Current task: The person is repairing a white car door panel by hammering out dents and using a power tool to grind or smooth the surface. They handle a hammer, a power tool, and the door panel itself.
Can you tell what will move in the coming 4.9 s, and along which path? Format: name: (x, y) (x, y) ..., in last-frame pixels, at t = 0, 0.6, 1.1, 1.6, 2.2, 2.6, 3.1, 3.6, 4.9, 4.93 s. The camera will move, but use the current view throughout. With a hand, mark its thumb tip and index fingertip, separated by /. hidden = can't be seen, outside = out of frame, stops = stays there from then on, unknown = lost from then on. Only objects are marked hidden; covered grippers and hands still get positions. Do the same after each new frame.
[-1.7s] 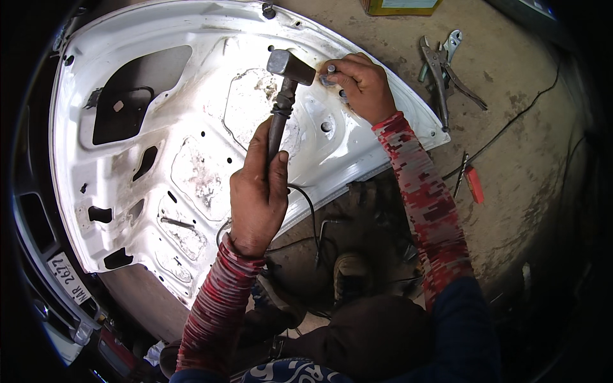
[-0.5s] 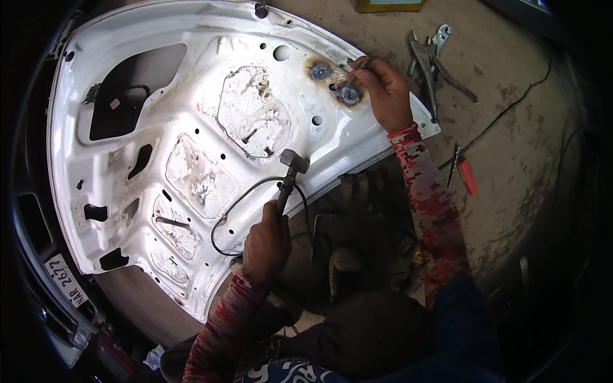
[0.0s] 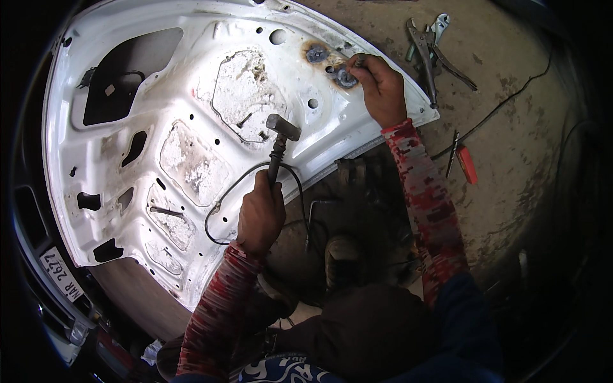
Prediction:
metal hammer with dark handle: (276, 159) (276, 156) (276, 156) (276, 155) (275, 156) (276, 155) (320, 106) (287, 109) (244, 170) (243, 170)
small steel punch: (354, 65) (351, 64) (351, 62) (362, 59) (354, 62) (350, 66) (347, 69) (344, 71) (290, 209) (290, 209)
left hand: (278, 184)/(271, 181) (279, 183)/(271, 179) (278, 182)/(271, 178) (278, 183)/(270, 176) (277, 181)/(270, 175) (278, 181)/(271, 174) (316, 143)/(306, 113) (308, 127)/(294, 101) (249, 173)/(253, 175) (249, 173)/(253, 174)
right hand: (353, 68)/(351, 62) (351, 67)/(351, 62) (351, 66)/(351, 60) (362, 59)/(356, 57) (351, 66)/(352, 59) (349, 69)/(349, 60) (352, 73)/(347, 64) (348, 76)/(344, 65) (286, 222)/(293, 209) (287, 222)/(293, 208)

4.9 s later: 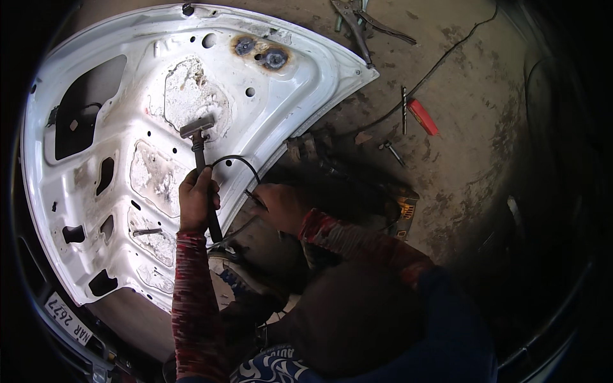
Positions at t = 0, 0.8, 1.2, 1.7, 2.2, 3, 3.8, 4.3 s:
metal hammer with dark handle: (201, 168) (198, 164) (198, 164) (198, 164) (198, 164) (156, 217) (191, 332) (195, 336)
small steel punch: (253, 196) hidden hidden hidden hidden (248, 214) (131, 219) (129, 300)
red plastic drill bit case: (422, 117) (422, 117) (422, 111) (395, 93) (296, 214) hidden hidden (212, 341)
left hand: (207, 170)/(212, 171) (242, 218)/(246, 214) (229, 225)/(233, 222) (228, 215)/(233, 211) (238, 193)/(236, 190) (159, 246)/(160, 243) (198, 328)/(201, 325) (202, 340)/(204, 337)
right hand: (252, 210)/(256, 195) (366, 191)/(355, 182) (420, 123)/(434, 111) (383, 110)/(389, 97) (300, 227)/(300, 208) (254, 215)/(253, 208) (132, 225)/(132, 212) (133, 303)/(130, 295)

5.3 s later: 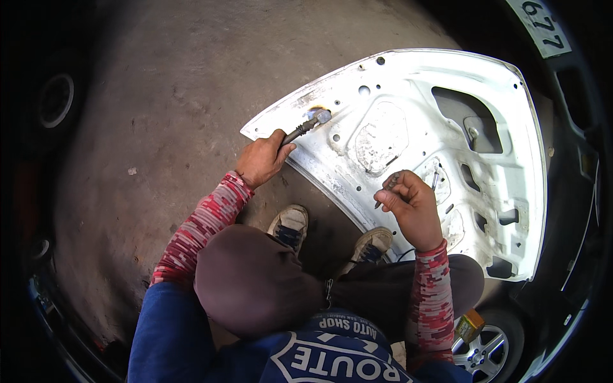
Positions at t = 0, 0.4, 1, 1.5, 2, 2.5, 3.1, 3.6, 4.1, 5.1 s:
metal hammer with dark handle: (292, 136) (297, 134) (292, 140) (280, 151) stops
small steel punch: (387, 190) (387, 162) (377, 157) (336, 115) (327, 108) (330, 107) (330, 108) (329, 108) (326, 109) (330, 106)
left hand: (289, 146)/(278, 144) (298, 144)/(285, 146) (292, 148)/(279, 152) (281, 161)/(271, 169) stops
right hand: (380, 185)/(387, 185) (381, 160)/(384, 163) (373, 154)/(374, 153) (334, 116)/(334, 112) (323, 108)/(325, 106) stops

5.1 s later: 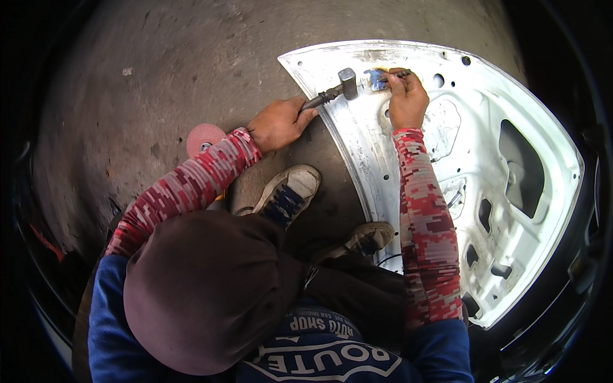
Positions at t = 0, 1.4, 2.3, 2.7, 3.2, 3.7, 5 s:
metal hammer with dark handle: (317, 101) (353, 79) (323, 77) (308, 70) (306, 73) stops
small steel punch: (396, 76) (388, 78) (381, 78) (389, 73) stops
left hand: (316, 111)/(299, 114) (343, 97)/(330, 94) (321, 90)/(306, 89) (308, 86)/(293, 92) (306, 89)/(290, 93) stops

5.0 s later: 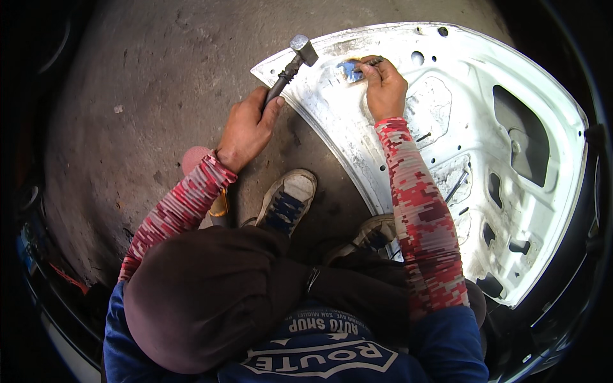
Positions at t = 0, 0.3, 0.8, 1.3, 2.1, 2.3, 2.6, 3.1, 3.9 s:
metal hammer with dark handle: (280, 84) (281, 85) (283, 85) (323, 67) (297, 76) (279, 74) (276, 80) (251, 58) (215, 19)
small steel punch: (369, 64) (368, 65) (364, 64) (358, 68) (359, 67) (367, 64) (372, 63) (398, 113) (395, 115)
left hand: (280, 99)/(270, 107) (281, 99)/(270, 107) (284, 99)/(273, 108) (320, 87)/(305, 88) (297, 92)/(280, 97) (282, 90)/(270, 101) (278, 94)/(266, 107) (249, 74)/(244, 74) (224, 14)/(229, 12)
right hand: (362, 64)/(364, 65) (362, 65)/(363, 65) (360, 66)/(361, 63) (357, 70)/(355, 65) (356, 73)/(356, 66) (364, 68)/(361, 66) (367, 68)/(362, 66) (392, 109)/(389, 109) (387, 112)/(391, 115)

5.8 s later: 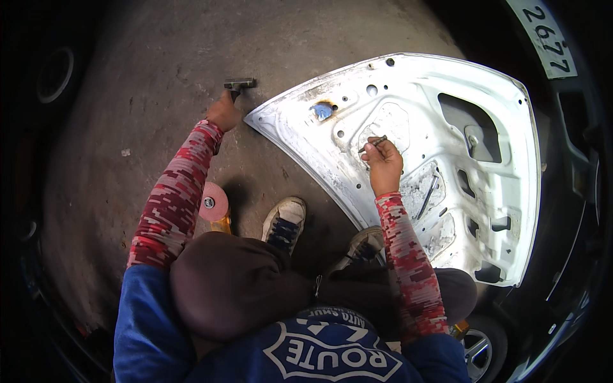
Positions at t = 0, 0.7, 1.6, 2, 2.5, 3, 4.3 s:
metal hammer with dark handle: (231, 103) (232, 128) (232, 128) (232, 128) hidden hidden hidden
small steel punch: (374, 144) (353, 192) (402, 157) (394, 120) (468, 268) hidden (397, 313)
small thin drill bit: (393, 153) (393, 153) (393, 153) (380, 116) hidden hidden hidden
left hand: (232, 110)/(229, 96) (272, 117)/(267, 74) (338, 174)/(338, 131) (356, 174)/(354, 139) (420, 225)/(419, 210) (398, 247)/(398, 235) (380, 322)/(380, 316)
right hand: (368, 145)/(368, 141) (350, 203)/(356, 199) (397, 158)/(397, 162) (384, 115)/(382, 122) (464, 270)/(459, 269) (237, 341)/(233, 339) (396, 315)/(390, 314)

